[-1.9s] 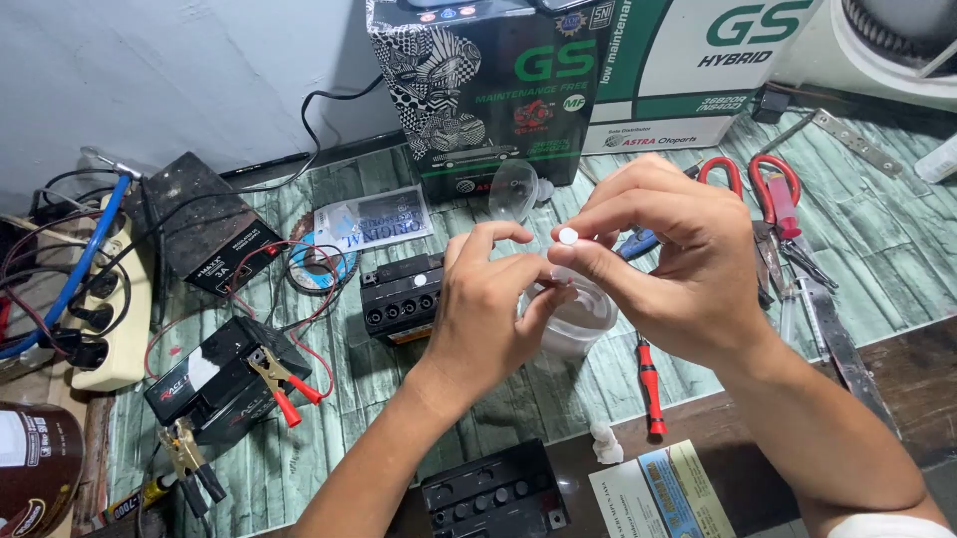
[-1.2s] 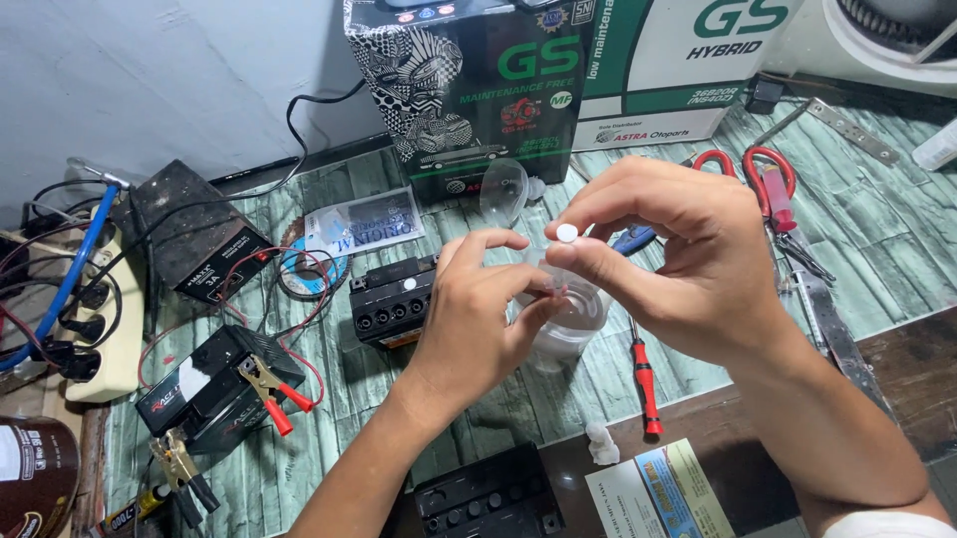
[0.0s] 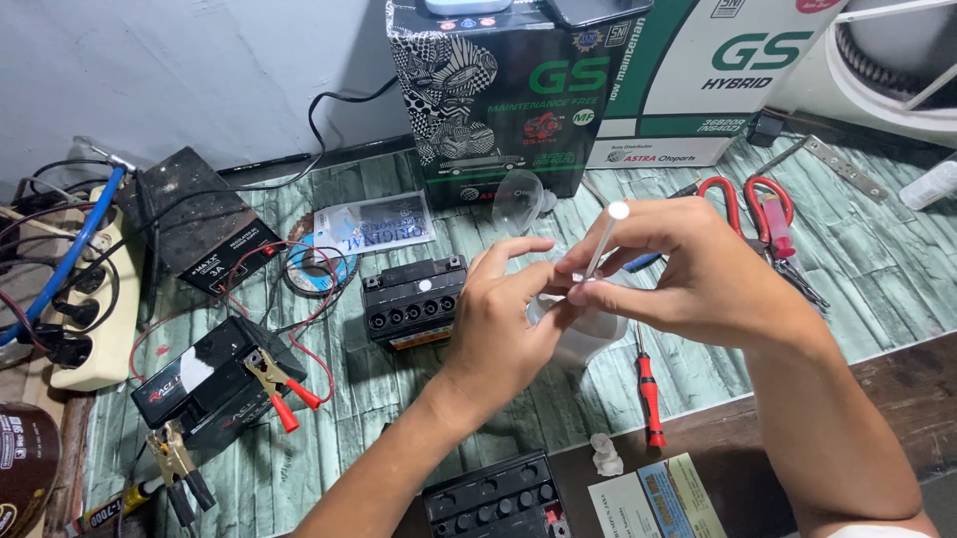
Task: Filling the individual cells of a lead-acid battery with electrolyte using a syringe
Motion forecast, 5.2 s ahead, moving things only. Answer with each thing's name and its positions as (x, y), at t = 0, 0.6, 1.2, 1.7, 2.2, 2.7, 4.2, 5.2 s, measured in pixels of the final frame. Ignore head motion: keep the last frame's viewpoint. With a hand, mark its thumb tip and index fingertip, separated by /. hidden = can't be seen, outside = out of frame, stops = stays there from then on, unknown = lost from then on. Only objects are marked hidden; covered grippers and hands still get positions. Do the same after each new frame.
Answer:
clear plastic syringe with white plunger: (585, 272) (579, 273) (574, 274) (583, 262) (586, 251) (589, 258) (669, 246) (460, 523)
left hand: (586, 300)/(571, 288) (568, 294)/(568, 294) (567, 297)/(567, 298) (573, 290)/(578, 276) (574, 292)/(573, 282) (579, 295)/(575, 283) (449, 311)/(439, 273) (423, 397)/(423, 395)
right hand: (571, 295)/(571, 281) (568, 293)/(575, 275) (561, 308)/(569, 279) (560, 288)/(568, 271) (559, 296)/(567, 273) (564, 294)/(581, 278) (674, 224)/(675, 189) (501, 529)/(474, 473)

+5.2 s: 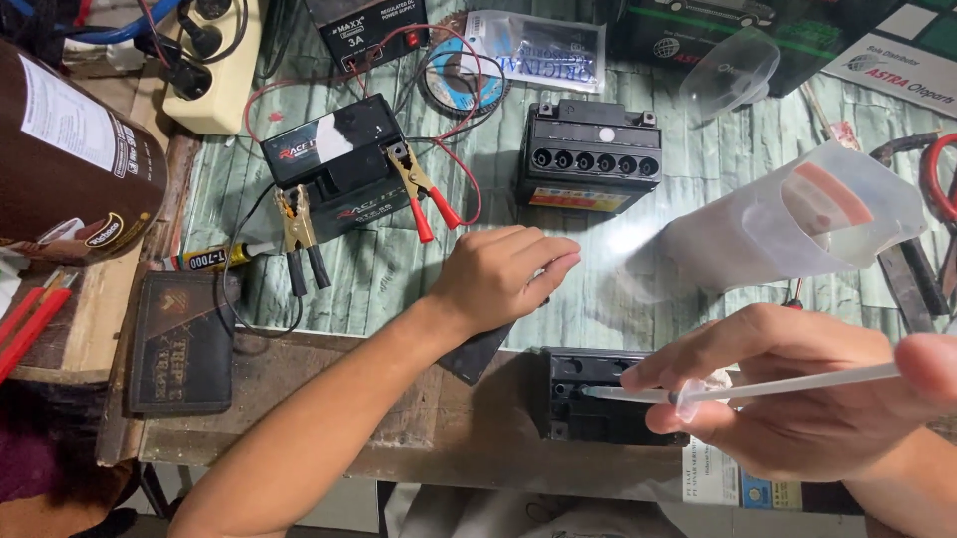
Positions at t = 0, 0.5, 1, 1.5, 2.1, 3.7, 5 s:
clear plastic syringe with white plunger: (703, 393) (662, 401) (648, 399) (629, 406) (616, 403) (951, 269) (901, 211)
left hand: (572, 256)/(571, 255) (572, 256)/(568, 257) (571, 258)/(569, 258) (573, 259)/(571, 258) (573, 262)/(572, 259) (587, 270)/(586, 266) (898, 224)/(919, 185)
right hand: (686, 413)/(928, 341) (632, 421)/(809, 360) (627, 413)/(693, 381) (625, 416)/(693, 405) (613, 420)/(662, 411) outside (858, 229)/(919, 187)

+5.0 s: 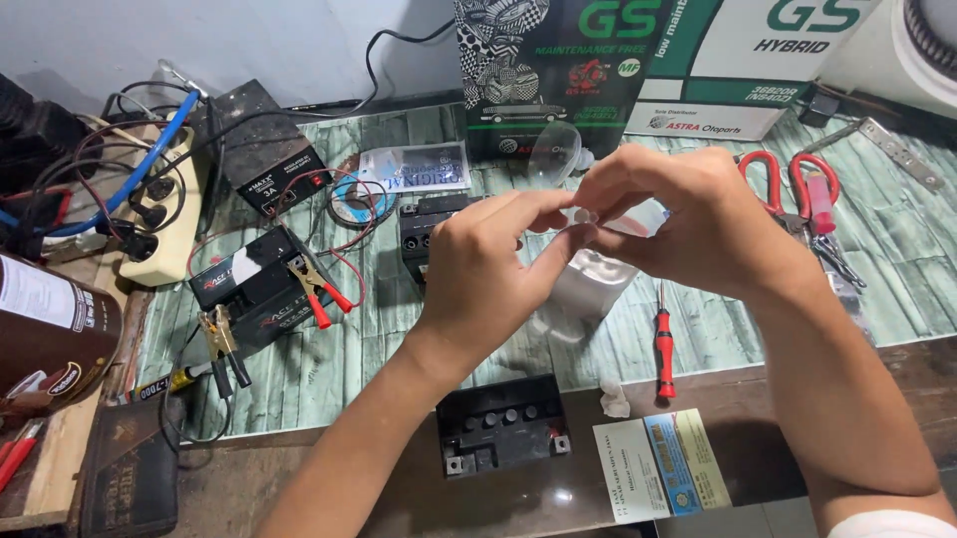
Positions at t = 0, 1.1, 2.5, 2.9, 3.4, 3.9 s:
clear plastic syringe with white plunger: (583, 218) (571, 218) (634, 156) (649, 139) (619, 165) (615, 166)
left hand: (582, 227)/(578, 200) (573, 220)/(566, 221) (511, 185)/(504, 141) (579, 234)/(569, 216) (596, 223)/(595, 218) (595, 228)/(597, 223)
right hand: (574, 236)/(586, 201) (573, 237)/(562, 190) (616, 188)/(637, 131) (620, 174)/(651, 124) (605, 196)/(613, 130) (604, 195)/(613, 149)

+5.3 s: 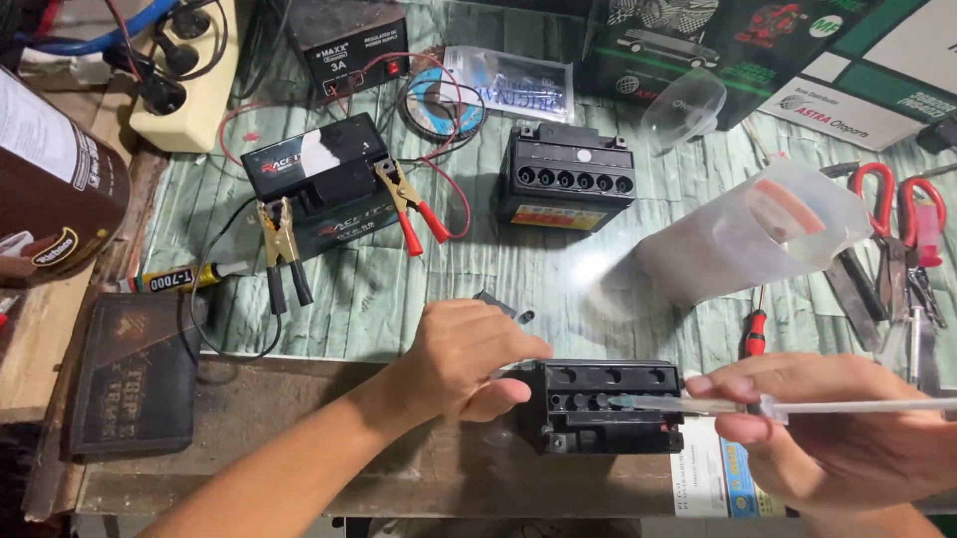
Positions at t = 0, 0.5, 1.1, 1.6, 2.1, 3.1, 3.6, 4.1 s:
clear plastic syringe with white plunger: (763, 407) (701, 441) (689, 462) (685, 460) (683, 459) (669, 462) (656, 458) (661, 464)
left hand: (520, 396)/(541, 357) (518, 376)/(540, 352) (521, 381)/(542, 358) (524, 374)/(546, 357) (525, 374)/(544, 356) (529, 379)/(549, 363) (537, 385)/(556, 365) (598, 425)/(614, 413)
right hand: (732, 400)/(773, 384) (680, 437)/(678, 410) (687, 487)/(669, 433) (685, 482)/(670, 432) (693, 478)/(671, 427) (676, 478)/(664, 439) (728, 503)/(680, 459) (687, 495)/(681, 465)

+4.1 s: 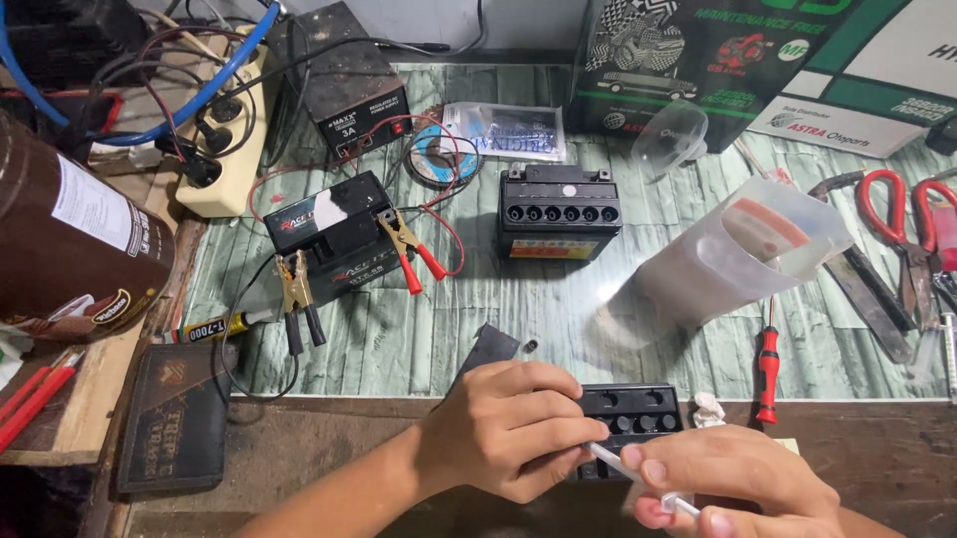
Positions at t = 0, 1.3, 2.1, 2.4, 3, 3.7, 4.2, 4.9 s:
clear plastic syringe with white plunger: (646, 480) (840, 256) (859, 259) (871, 252) (906, 243) (951, 225) (891, 233) (910, 221)
left hand: (582, 442)/(600, 431) (848, 288)/(840, 256) (905, 249)/(876, 250) (941, 242)/(896, 244) outside/(956, 220) outside (903, 265)/(915, 193) outside
right hand: (677, 511)/(665, 479) (840, 260)/(880, 239) (825, 277)/(902, 264) (826, 270)/(911, 260) (813, 266)/(889, 250) (908, 234)/outside (843, 249)/(951, 230) (822, 252)/(905, 244)

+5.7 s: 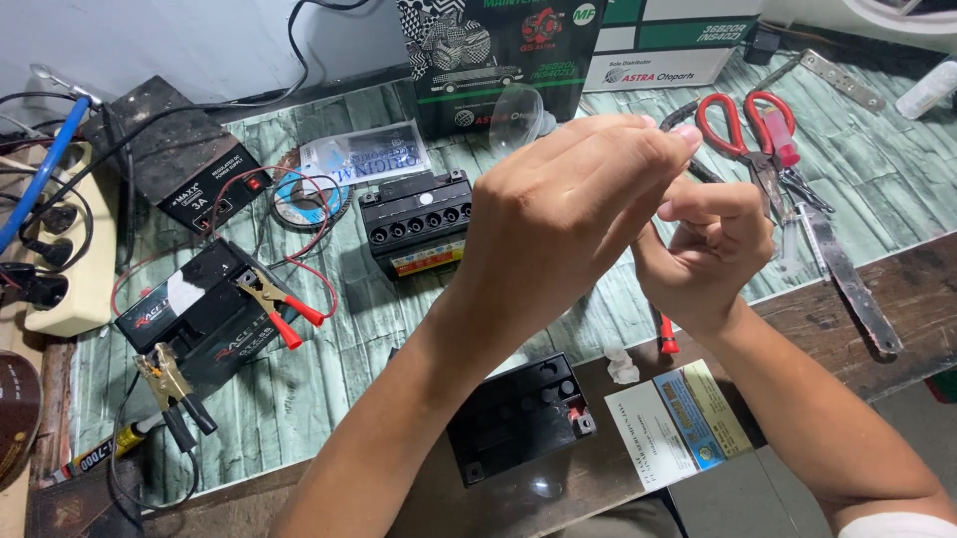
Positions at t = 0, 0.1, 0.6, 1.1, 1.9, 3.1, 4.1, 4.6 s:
clear plastic syringe with white plunger: hidden hidden hidden hidden (697, 217) (656, 174) (658, 175) (502, 323)
left hand: (682, 160)/(682, 149) (681, 161)/(682, 149) (682, 177)/(691, 157) (710, 199)/(686, 188) (721, 223)/(676, 203) (659, 176)/(662, 157) (670, 213)/(660, 115) unknown
right hand: (634, 202)/(679, 221) (634, 203)/(678, 221) (644, 202)/(692, 222) (640, 208)/(699, 214) (660, 227)/(716, 208) (636, 204)/(676, 162) (639, 202)/(665, 171) (547, 318)/(537, 311)

